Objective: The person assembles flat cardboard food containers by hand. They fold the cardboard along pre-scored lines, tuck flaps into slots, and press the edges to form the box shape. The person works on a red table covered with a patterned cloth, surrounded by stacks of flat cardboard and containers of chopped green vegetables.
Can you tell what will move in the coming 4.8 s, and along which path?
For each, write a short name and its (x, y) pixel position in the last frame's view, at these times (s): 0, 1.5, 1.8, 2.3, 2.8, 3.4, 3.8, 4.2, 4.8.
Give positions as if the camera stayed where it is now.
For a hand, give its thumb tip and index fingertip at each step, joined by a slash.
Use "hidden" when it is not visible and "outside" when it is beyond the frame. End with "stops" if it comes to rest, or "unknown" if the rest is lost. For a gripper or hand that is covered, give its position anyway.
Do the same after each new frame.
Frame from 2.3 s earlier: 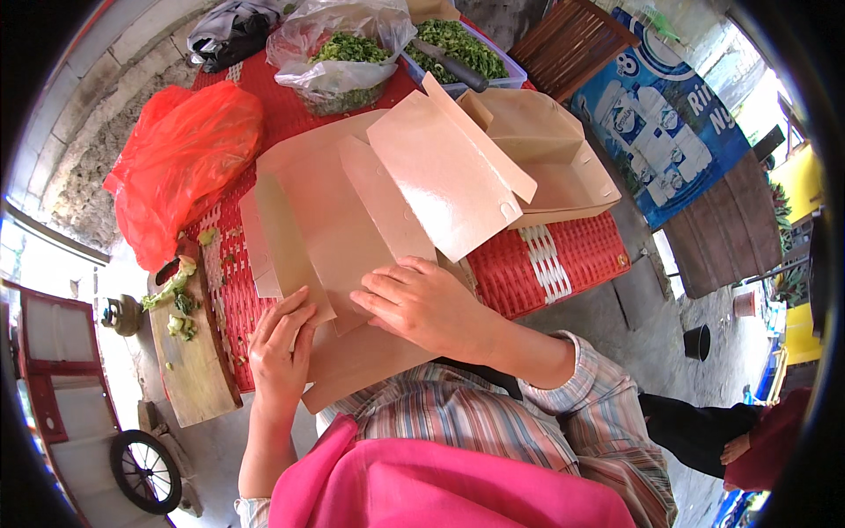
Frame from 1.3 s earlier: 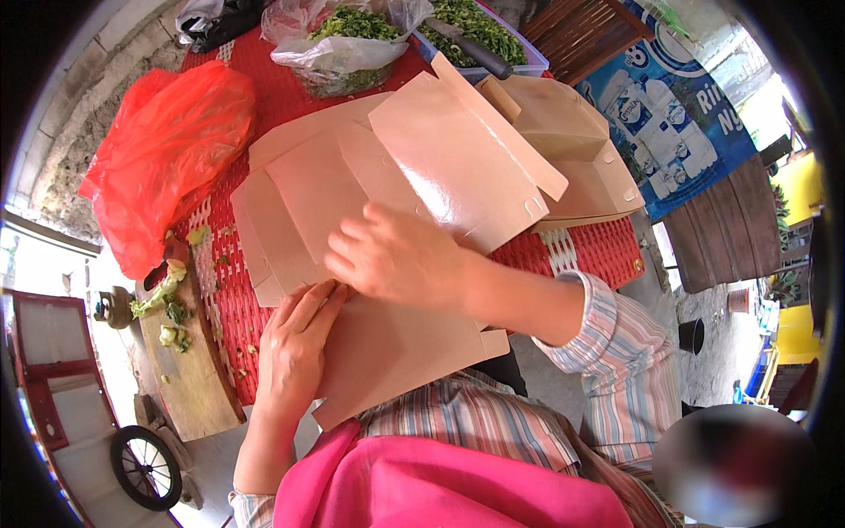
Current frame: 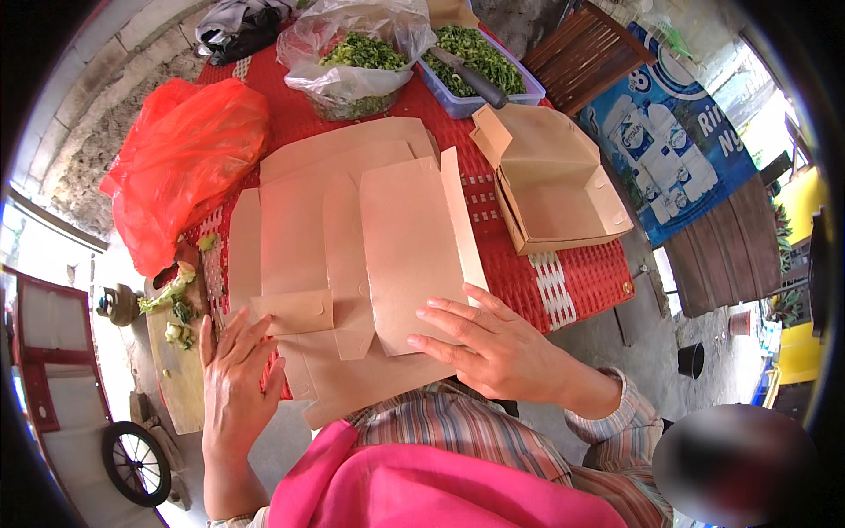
brown cardboard food box: (354, 257) (342, 268) (339, 263) (340, 265) (337, 268) (337, 266) (338, 263) (337, 264) (314, 286)
left hand: (276, 369)/(276, 331) (360, 354)/(373, 323) (369, 373)/(383, 330) (371, 382)/(382, 337) (370, 376)/(375, 332) (367, 371)/(376, 335) (368, 374)/(375, 334) (369, 375)/(376, 335) (294, 359)/(276, 311)
right hand: (453, 366)/(417, 338) (415, 319)/(406, 314) (423, 346)/(407, 317) (428, 366)/(415, 332) (508, 324)/(475, 302) (499, 320)/(480, 306) (485, 301)/(490, 289) (476, 301)/(477, 248) (440, 444)/(494, 285)

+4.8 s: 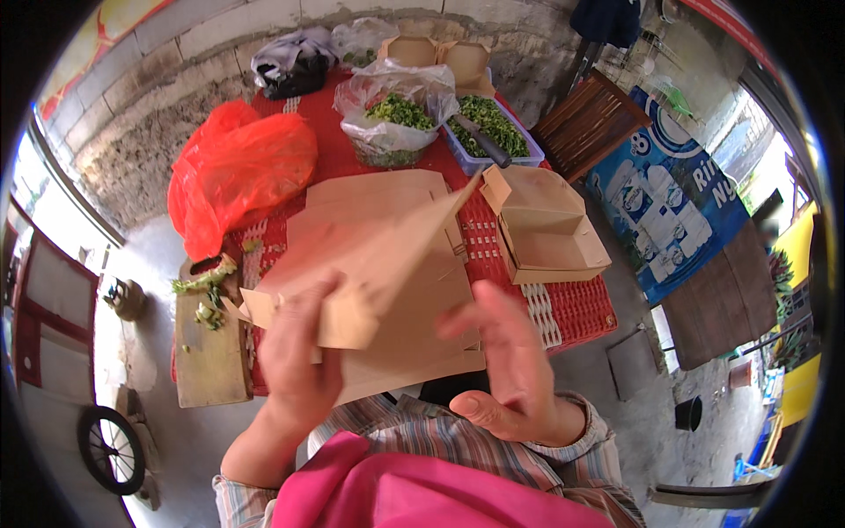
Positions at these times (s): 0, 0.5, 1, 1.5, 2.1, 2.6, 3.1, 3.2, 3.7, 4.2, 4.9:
brown cardboard food box: (359, 271) (355, 207) (413, 264) (406, 271) (404, 265) (407, 272) (399, 272) (396, 273) (391, 288) (385, 288) (378, 287)
left hand: (329, 329)/(329, 281) (226, 283)/(165, 246) (340, 364)/(342, 347) (332, 351)/(329, 341) (346, 371)/(358, 341) (336, 379)/(350, 346) (312, 366)/(323, 343) (312, 361)/(323, 338) (408, 375)/(404, 340) (377, 344)/(377, 338) (358, 339)/(373, 303)
right hand: (444, 386)/(486, 260) (458, 282)/(453, 226) (421, 348)/(401, 324) (404, 347)/(395, 341) (387, 328)/(380, 316) (411, 368)/(394, 335) (440, 338)/(414, 319) (443, 344)/(417, 325) (451, 370)/(441, 332) (448, 369)/(434, 340) (450, 325)/(427, 306)

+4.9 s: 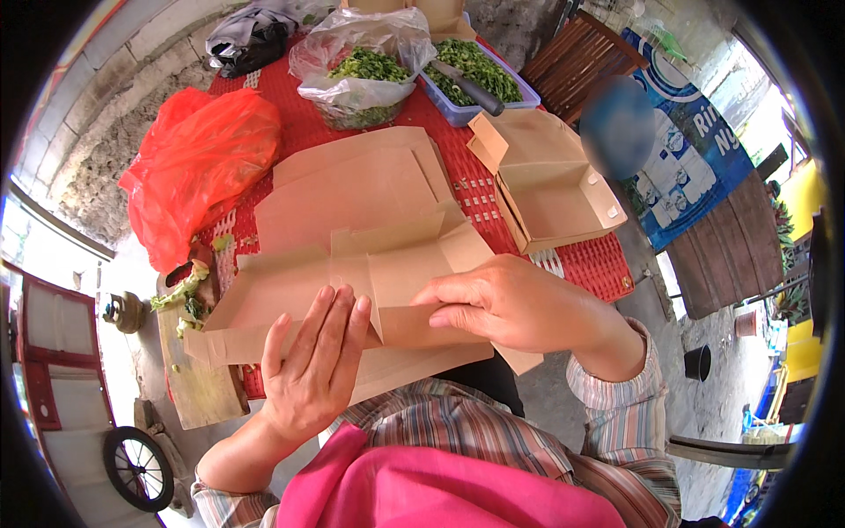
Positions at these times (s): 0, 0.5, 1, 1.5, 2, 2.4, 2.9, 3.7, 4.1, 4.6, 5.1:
brown cardboard food box: (357, 280) (352, 256) (349, 266) (351, 266) (351, 271) (351, 272) (353, 272) (353, 268) (350, 266) (336, 247) (268, 215)
left hand: (344, 340)/(354, 299) (337, 330)/(340, 295) (349, 342)/(351, 304) (401, 381)/(379, 314) (398, 381)/(378, 318) (390, 372)/(378, 312) (388, 366)/(376, 310) (389, 370)/(377, 314) (375, 362)/(373, 302) (306, 352)/(301, 352) (337, 213)/(331, 193)
right hand: (448, 317)/(419, 296) (422, 339)/(381, 305) (421, 322)/(397, 290) (413, 359)/(404, 307) (425, 367)/(420, 315) (491, 331)/(465, 296) (502, 320)/(486, 305) (500, 318)/(476, 301) (489, 296)/(497, 255) (464, 242)/(458, 224) (356, 144)/(351, 86)

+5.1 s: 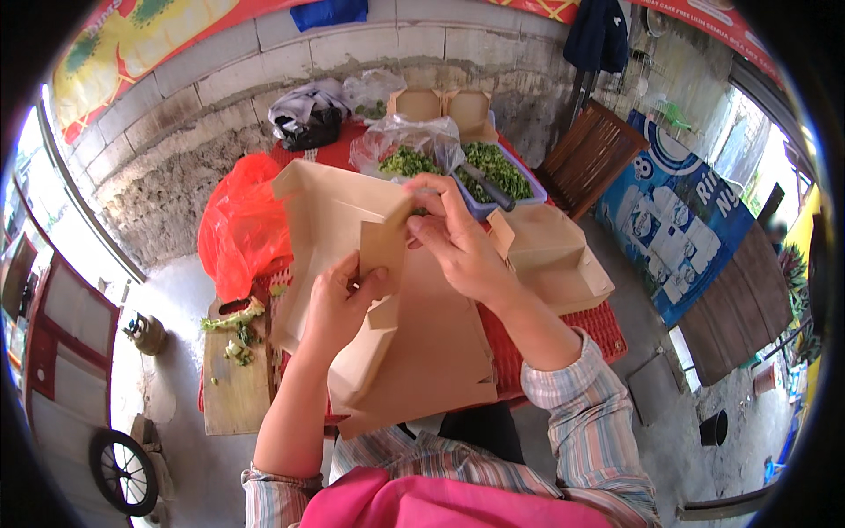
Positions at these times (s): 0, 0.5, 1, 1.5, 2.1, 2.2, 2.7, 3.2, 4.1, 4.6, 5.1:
brown cardboard food box: (337, 271) (367, 268) (356, 258) (365, 253) (360, 242) (348, 253) (351, 241) (353, 238) (351, 241) (345, 265) (342, 287)
left hand: (385, 278)/(382, 264) (375, 236)/(381, 252) (374, 243)/(386, 238) (417, 297)/(414, 249) (407, 272)/(403, 271) (400, 265)/(400, 263) (393, 263)/(391, 263) (398, 263)/(394, 260) (403, 265)/(402, 262) (404, 259)/(403, 249) (407, 269)/(404, 261)
right hand: (407, 229)/(407, 189) (383, 290)/(416, 202) (392, 284)/(409, 224) (431, 249)/(420, 250) (431, 244)/(425, 231) (425, 253)/(420, 230) (419, 255)/(421, 248) (427, 252)/(422, 243) (423, 259)/(421, 252) (427, 258)/(426, 251) (421, 264)/(420, 260)

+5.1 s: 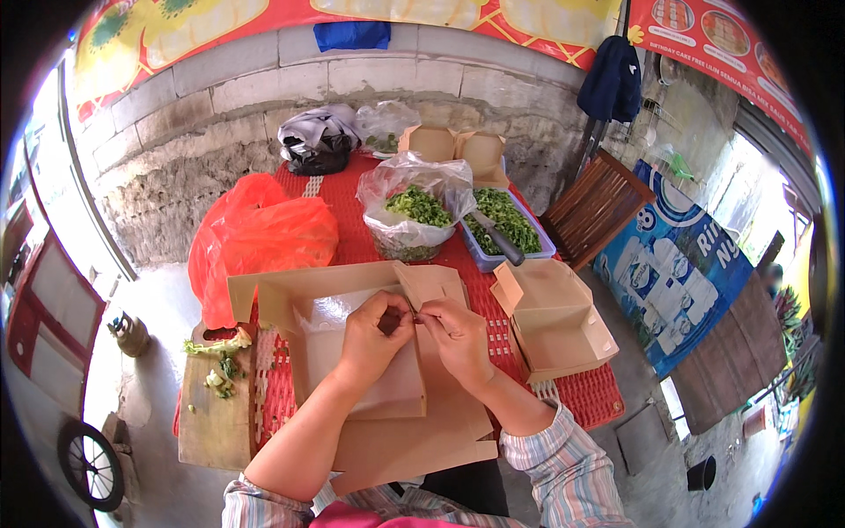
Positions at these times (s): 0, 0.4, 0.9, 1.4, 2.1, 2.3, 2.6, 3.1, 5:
brown cardboard food box: (337, 330) (328, 322) (336, 317) (335, 317) (366, 327) (367, 328) (372, 330) (368, 329) (360, 309)
left hand: (408, 318)/(405, 309) (400, 319)/(397, 308) (396, 318)/(396, 310) (394, 318)/(398, 313) (355, 301)/(364, 297) (347, 296)/(349, 295) (386, 307)/(383, 300) (406, 313)/(399, 312) (398, 311)/(398, 300)
right hand: (424, 314)/(423, 310) (417, 316)/(418, 311) (414, 319)/(416, 311) (411, 325)/(417, 313) (412, 332)/(408, 280) (418, 330)/(413, 276) (423, 311)/(424, 270) (423, 308)/(430, 301) (417, 313)/(418, 305)

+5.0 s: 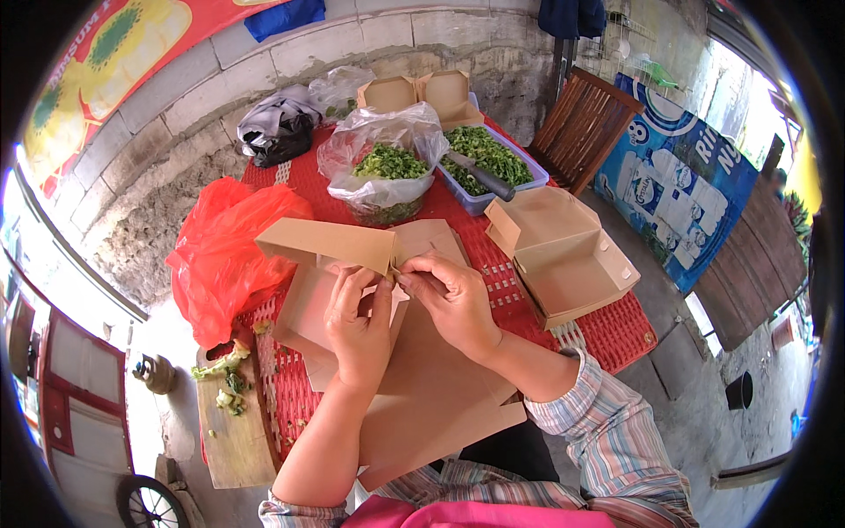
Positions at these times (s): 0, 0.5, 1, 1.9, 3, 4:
brown cardboard food box: (341, 290) (343, 299) (387, 324) (404, 333) (373, 222) (314, 309)
left hand: (384, 283)/(380, 271) (379, 296)/(393, 262) (350, 283)/(346, 250) (306, 274)/(305, 260) (362, 280)/(308, 245) (383, 288)/(378, 284)
right hand: (404, 280)/(403, 271) (413, 272)/(419, 259) (424, 270)/(432, 247) (440, 233)/(440, 216) (407, 259)/(400, 256) (400, 280)/(390, 258)

